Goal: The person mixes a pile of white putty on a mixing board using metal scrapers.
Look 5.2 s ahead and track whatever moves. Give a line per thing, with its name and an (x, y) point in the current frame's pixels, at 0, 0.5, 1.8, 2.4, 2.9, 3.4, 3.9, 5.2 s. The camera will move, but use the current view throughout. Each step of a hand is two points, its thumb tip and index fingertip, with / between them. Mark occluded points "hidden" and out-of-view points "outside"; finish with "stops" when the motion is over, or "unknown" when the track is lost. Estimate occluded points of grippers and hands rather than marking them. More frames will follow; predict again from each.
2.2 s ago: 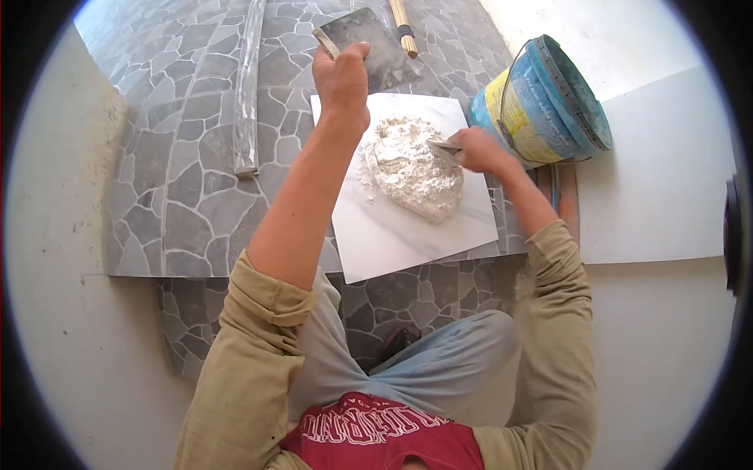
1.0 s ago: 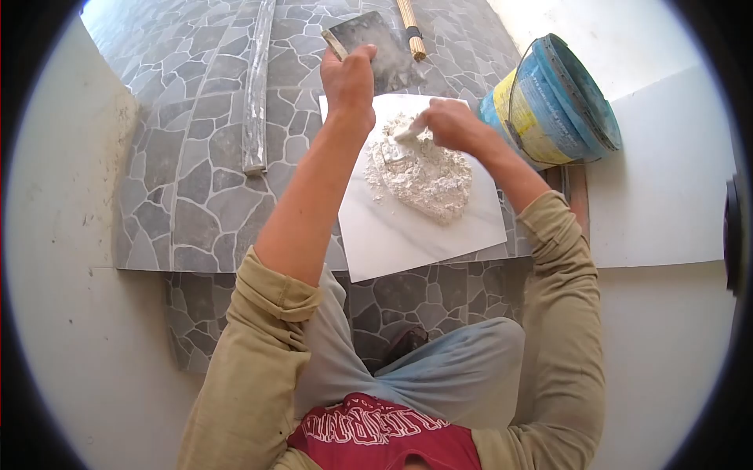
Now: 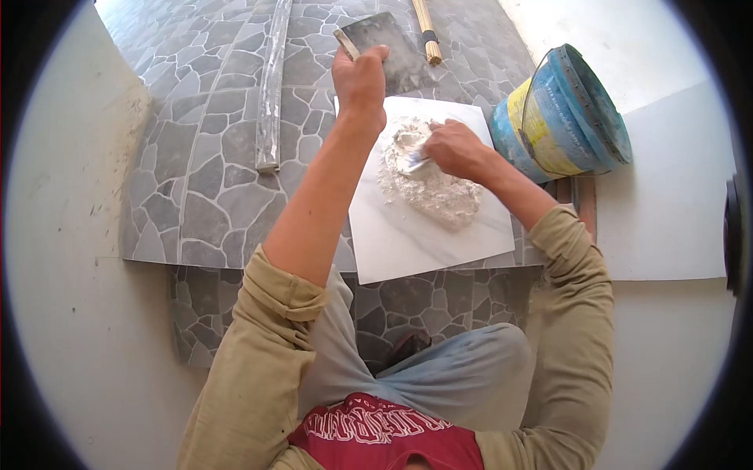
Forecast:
shiny metal scraper with pale grip: (416, 161) (417, 170) (467, 145) (491, 193) (492, 183) (460, 160) (493, 165) (460, 176)
right hand: (436, 146)/(434, 154) (432, 158)/(438, 165) (485, 149)/(470, 144) (488, 177)/(486, 176) (490, 162)/(492, 161) (480, 160)/(464, 153) (511, 173)/(499, 166) (483, 165)/(474, 170)

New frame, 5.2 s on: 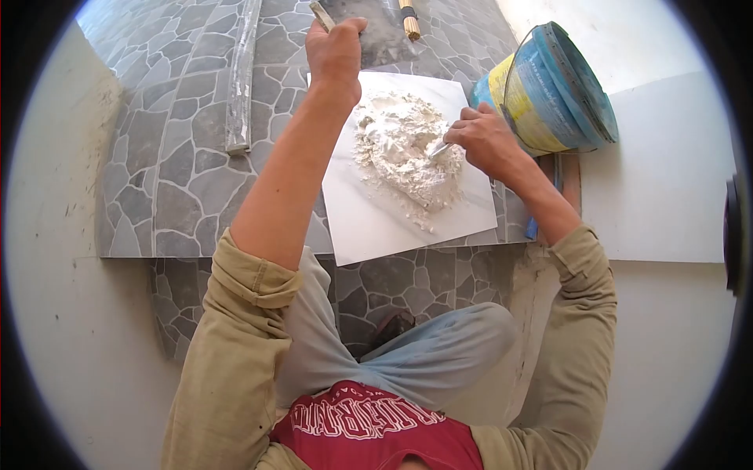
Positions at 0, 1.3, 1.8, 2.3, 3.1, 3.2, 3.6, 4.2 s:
wide dark metal scraper: (372, 29) (391, 44) (395, 43) (399, 56) (417, 41) (420, 55) (466, 113) (464, 118)
shiny metal scraper with pale grip: (439, 150) (450, 209) (451, 190) (439, 212) (464, 151) (475, 146) (474, 161) (477, 157)
left hand: (363, 18)/(352, 11) (374, 26)/(373, 29) (371, 28)/(371, 29) (378, 30)/(378, 34) (404, 41)/(406, 32) (404, 52)/(407, 44) (445, 106)/(471, 118) (437, 111)/(465, 122)
right hand: (463, 139)/(453, 144) (458, 189)/(459, 191) (459, 169)/(461, 171) (449, 193)/(453, 197) (466, 134)/(466, 134) (477, 130)/(472, 132) (477, 136)/(465, 138) (481, 130)/(472, 136)

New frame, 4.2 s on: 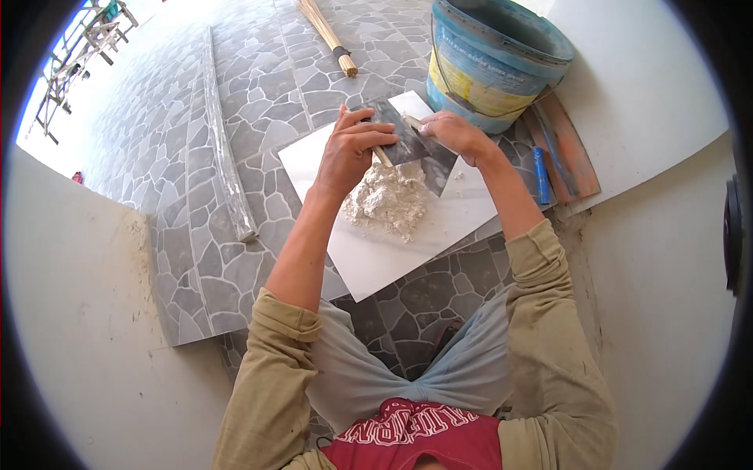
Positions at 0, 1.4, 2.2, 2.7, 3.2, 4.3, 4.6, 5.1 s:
wide dark metal scraper: (393, 134) (362, 131) (388, 150) (356, 147) (343, 143) (356, 131) (342, 127) (348, 125)
shiny metal scraper with pale grip: (434, 159) (405, 156) (400, 125) (409, 139) (409, 149) (388, 154) (408, 142) (398, 137)
pile of white putty: (386, 194) (386, 194) (386, 194) (386, 194) (386, 194) (386, 194) (386, 194) (371, 185)
left hand: (368, 141)/(395, 137) (341, 133)/(347, 122) (370, 151)/(377, 140) (349, 136)/(352, 137) (335, 127)/(344, 131) (347, 127)/(355, 127) (328, 111)/(328, 106) (328, 121)/(331, 112)
right hand: (423, 132)/(421, 142) (400, 131)/(406, 138) (417, 107)/(419, 118) (421, 125)/(429, 133) (420, 130)/(425, 137) (399, 141)/(407, 149) (419, 132)/(426, 135) (414, 138)/(414, 137)

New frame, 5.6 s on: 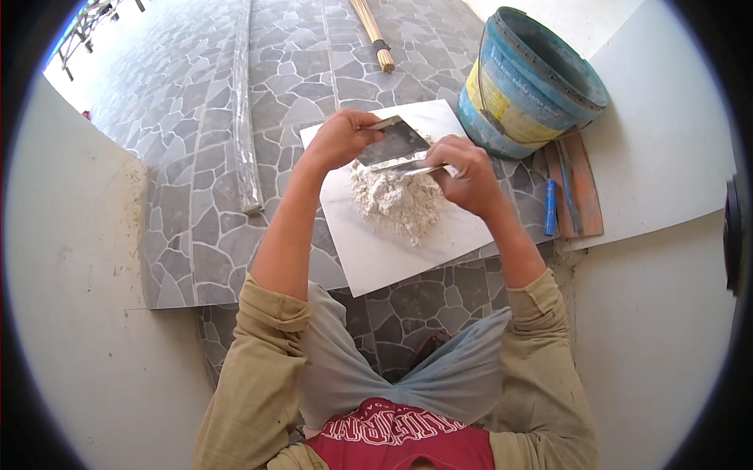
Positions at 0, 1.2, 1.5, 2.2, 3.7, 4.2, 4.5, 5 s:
wide dark metal scraper: (391, 141) (412, 129) (399, 131) (378, 101) (404, 143) (409, 127) (401, 121) (392, 122)
shiny metal scraper with pale grip: (412, 169) (435, 167) (452, 148) (456, 135) (513, 157) (520, 176) (529, 208) (522, 195)
left hand: (376, 136)/(378, 129) (404, 119)/(397, 112) (392, 121)/(385, 111) (365, 93)/(363, 87) (397, 129)/(397, 128) (390, 118)/(391, 118) (382, 109)/(384, 107) (377, 113)/(379, 108)
right hand: (433, 167)/(434, 165) (442, 153)/(447, 154) (466, 137)/(470, 134) (470, 128)/(472, 125) (526, 158)/(527, 151) (534, 181)/(535, 167) (537, 201)/(535, 194) (527, 179)/(523, 175)

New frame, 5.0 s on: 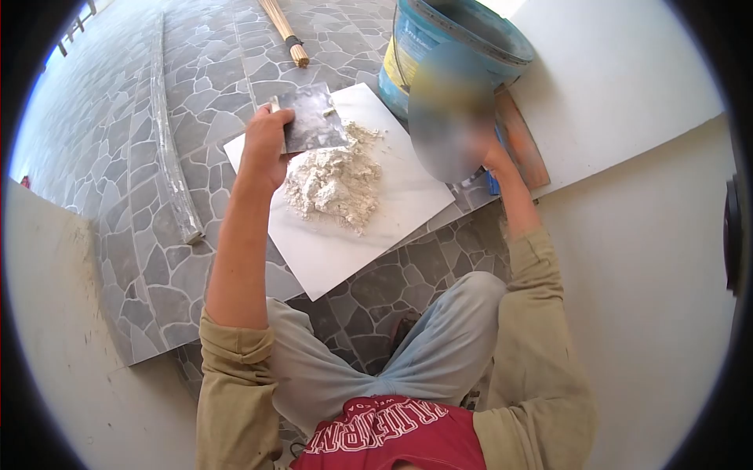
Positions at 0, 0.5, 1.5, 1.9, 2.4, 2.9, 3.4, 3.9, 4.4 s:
wide dark metal scraper: (309, 117) (326, 128) (265, 101) (258, 104) (259, 103) (250, 107) (245, 105) (242, 100) (240, 100)
shiny metal scraper with pale grip: (459, 161) (396, 153) (420, 157) (359, 132) (348, 140) (342, 143) (350, 149) (360, 141) (338, 140)
left hand: (292, 111)/(294, 106) (308, 128)/(310, 121) (243, 98)/(231, 85) (236, 99)/(225, 86) (239, 101)/(227, 90) (230, 107)/(216, 97) (224, 108)/(210, 99) (223, 103)/(211, 96) (219, 104)/(206, 96)
right hand: (460, 145)/(456, 142) (419, 167)/(410, 154) (426, 140)/(423, 135) (368, 127)/(362, 117) (379, 131)/(355, 131) (365, 134)/(350, 138) (370, 130)/(355, 137) (380, 124)/(362, 127) (352, 116)/(333, 126)

